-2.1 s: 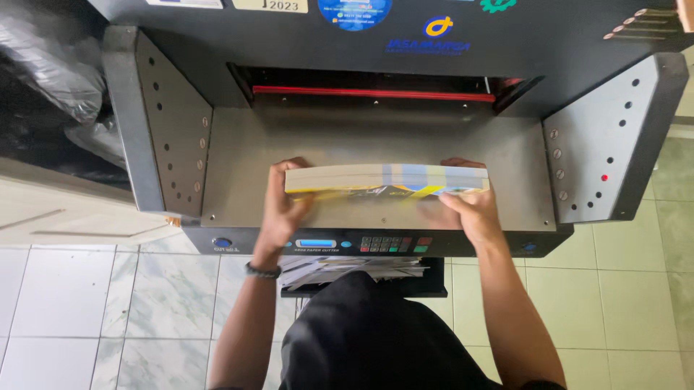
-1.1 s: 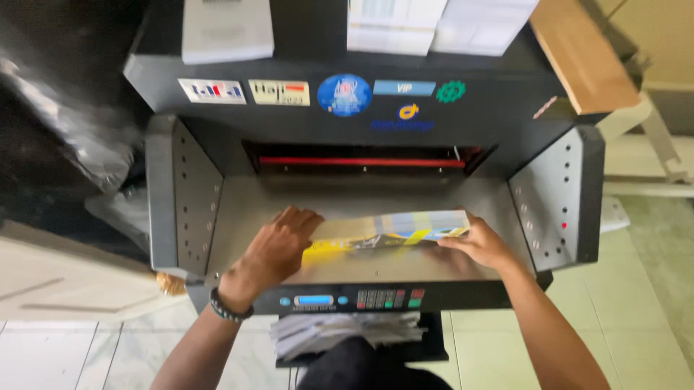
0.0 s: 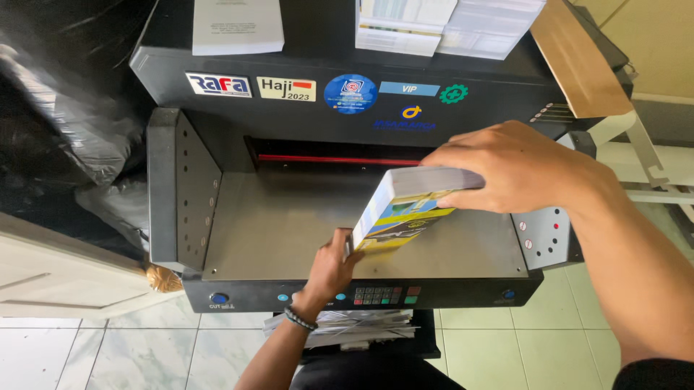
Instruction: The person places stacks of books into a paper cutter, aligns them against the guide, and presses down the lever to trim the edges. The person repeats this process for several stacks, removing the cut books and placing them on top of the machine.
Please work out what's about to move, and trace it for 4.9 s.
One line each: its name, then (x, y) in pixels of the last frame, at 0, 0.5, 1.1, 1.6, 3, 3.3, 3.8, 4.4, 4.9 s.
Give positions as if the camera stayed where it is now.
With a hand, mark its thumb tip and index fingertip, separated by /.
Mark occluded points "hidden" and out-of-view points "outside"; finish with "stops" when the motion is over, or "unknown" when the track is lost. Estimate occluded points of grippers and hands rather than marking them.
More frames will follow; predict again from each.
stack of yellow booklets: (403, 211) (374, 224) (376, 223) (376, 223) (365, 155) (366, 153) (363, 151) (364, 147) (360, 151)
left hand: (358, 251)/(349, 236) (303, 234)/(288, 196) (307, 244)/(303, 228) (306, 241)/(304, 225) (318, 178)/(293, 142) (317, 164)/(293, 134) (320, 154)/(300, 138) (326, 142)/(300, 156) (323, 143)/(298, 158)
right hand: (449, 197)/(430, 165) (430, 240)/(438, 223) (432, 238)/(440, 220) (431, 240)/(441, 221) (412, 180)/(432, 136) (411, 171)/(428, 145) (409, 158)/(426, 149) (407, 151)/(423, 145) (408, 158)/(423, 151)

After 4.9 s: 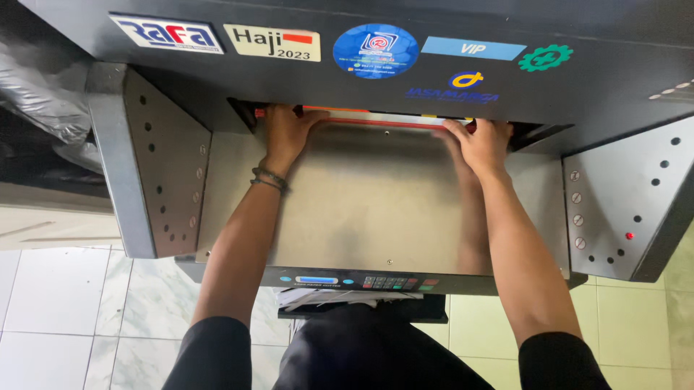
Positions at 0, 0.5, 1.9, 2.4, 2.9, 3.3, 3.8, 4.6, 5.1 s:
left hand: (334, 101)/(302, 121) (328, 113)/(309, 119) (309, 184)/(294, 154) (328, 233)/(318, 210) (411, 126)/(361, 118) (410, 119)/(363, 113) (241, 281)/(235, 282) (221, 274)/(203, 262) (223, 270)/(209, 259)
right hand: (444, 121)/(465, 111) (434, 119)/(463, 115) (458, 196)/(483, 160) (441, 259)/(459, 235) (436, 255)/(459, 227) (434, 251)/(458, 225) (534, 285)/(573, 289) (537, 282)/(574, 273) (536, 287)/(579, 272)

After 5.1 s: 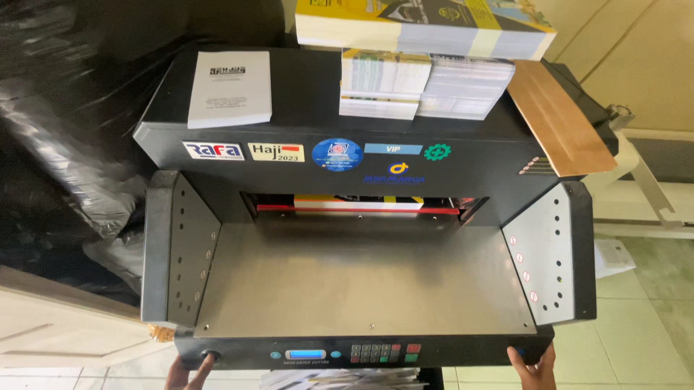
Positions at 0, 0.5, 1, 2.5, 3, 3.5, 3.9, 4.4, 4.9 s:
left hand: (213, 354)/(200, 345) (212, 353)/(196, 345) (211, 353)/(194, 344) (213, 353)/(198, 340) (220, 358)/(194, 343) (230, 356)/(193, 346) stops
right hand: (512, 350)/(545, 330) (518, 354)/(539, 330) (518, 350)/(538, 338) (514, 350)/(532, 335) (510, 348)/(522, 327) (509, 350)/(530, 339) (511, 349)/(535, 338) (512, 351)/(541, 339) (517, 351)/(546, 339)

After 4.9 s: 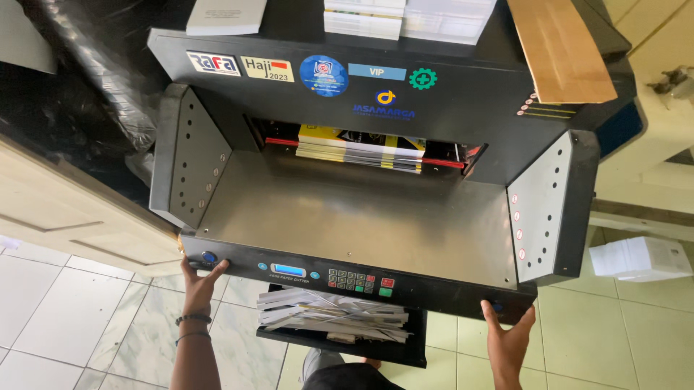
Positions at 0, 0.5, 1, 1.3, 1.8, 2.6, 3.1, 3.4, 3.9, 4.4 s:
stack of yellow booklets: (361, 140) (361, 140) (361, 140) (361, 140) (361, 140) (361, 140) (369, 150) (364, 148) (360, 201) (354, 211)
bunch of thin paper strips: (359, 156) (359, 156) (359, 154) (346, 176) (316, 292) hidden hidden hidden hidden hidden
left hand: (225, 262)/(197, 249) (223, 263)/(196, 249) (231, 286)/(215, 291) (280, 344)/(276, 333) (297, 284)/(301, 279) (300, 186)/(306, 177) (322, 143)/(314, 130) (315, 133)/(309, 129) (315, 164)/(317, 165) (287, 209)/(292, 187)
right hand: (486, 302)/(524, 299) (484, 299)/(530, 298) (406, 180)/(425, 157) (405, 174)/(415, 164) (328, 286)/(310, 268) (424, 176)/(436, 169) (429, 142)/(433, 148) (417, 139)/(427, 147) (413, 244)/(417, 244) (425, 256)/(434, 237)

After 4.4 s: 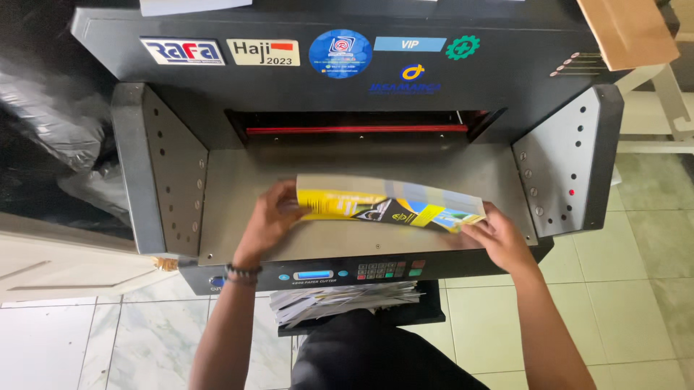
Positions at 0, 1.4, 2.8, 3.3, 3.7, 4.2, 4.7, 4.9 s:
stack of yellow booklets: (388, 203) (390, 207) (407, 187) (413, 179) (376, 214) (378, 217) stops
left hand: (310, 214)/(308, 188) (330, 220)/(317, 204) (372, 231)/(354, 219) (364, 231)/(348, 214) (302, 238)/(283, 199) (299, 244)/(296, 223) stops
right hand: (461, 233)/(465, 212) (432, 224)/(455, 201) (439, 182)/(412, 148) (464, 165)/(439, 126) (449, 220)/(453, 198) (440, 223)/(441, 203) (445, 225)/(445, 205) (444, 228)/(444, 208)

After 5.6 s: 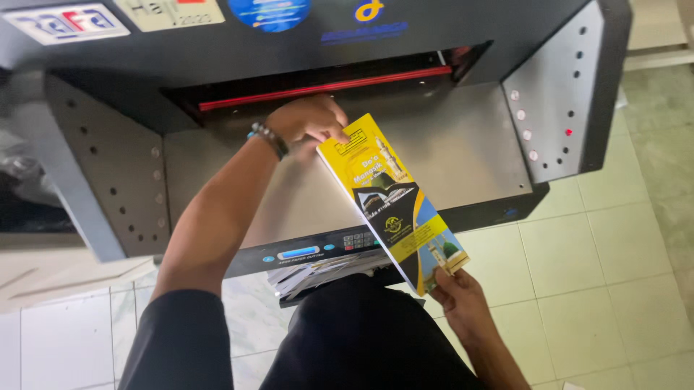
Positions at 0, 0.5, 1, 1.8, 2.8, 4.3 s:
stack of yellow booklets: (393, 204) (377, 170) (341, 115) (337, 114) (360, 120) (371, 107)
left hand: (348, 141)/(347, 125) (326, 102)/(329, 81) (281, 151)/(286, 133) (344, 189)/(309, 149) (369, 191)/(335, 152) (378, 175)/(337, 133)
right hand: (436, 272)/(433, 261) (405, 238)/(407, 230) (350, 162)/(356, 166) (342, 157)/(351, 163) (368, 168)/(374, 171) (391, 164)/(390, 165)

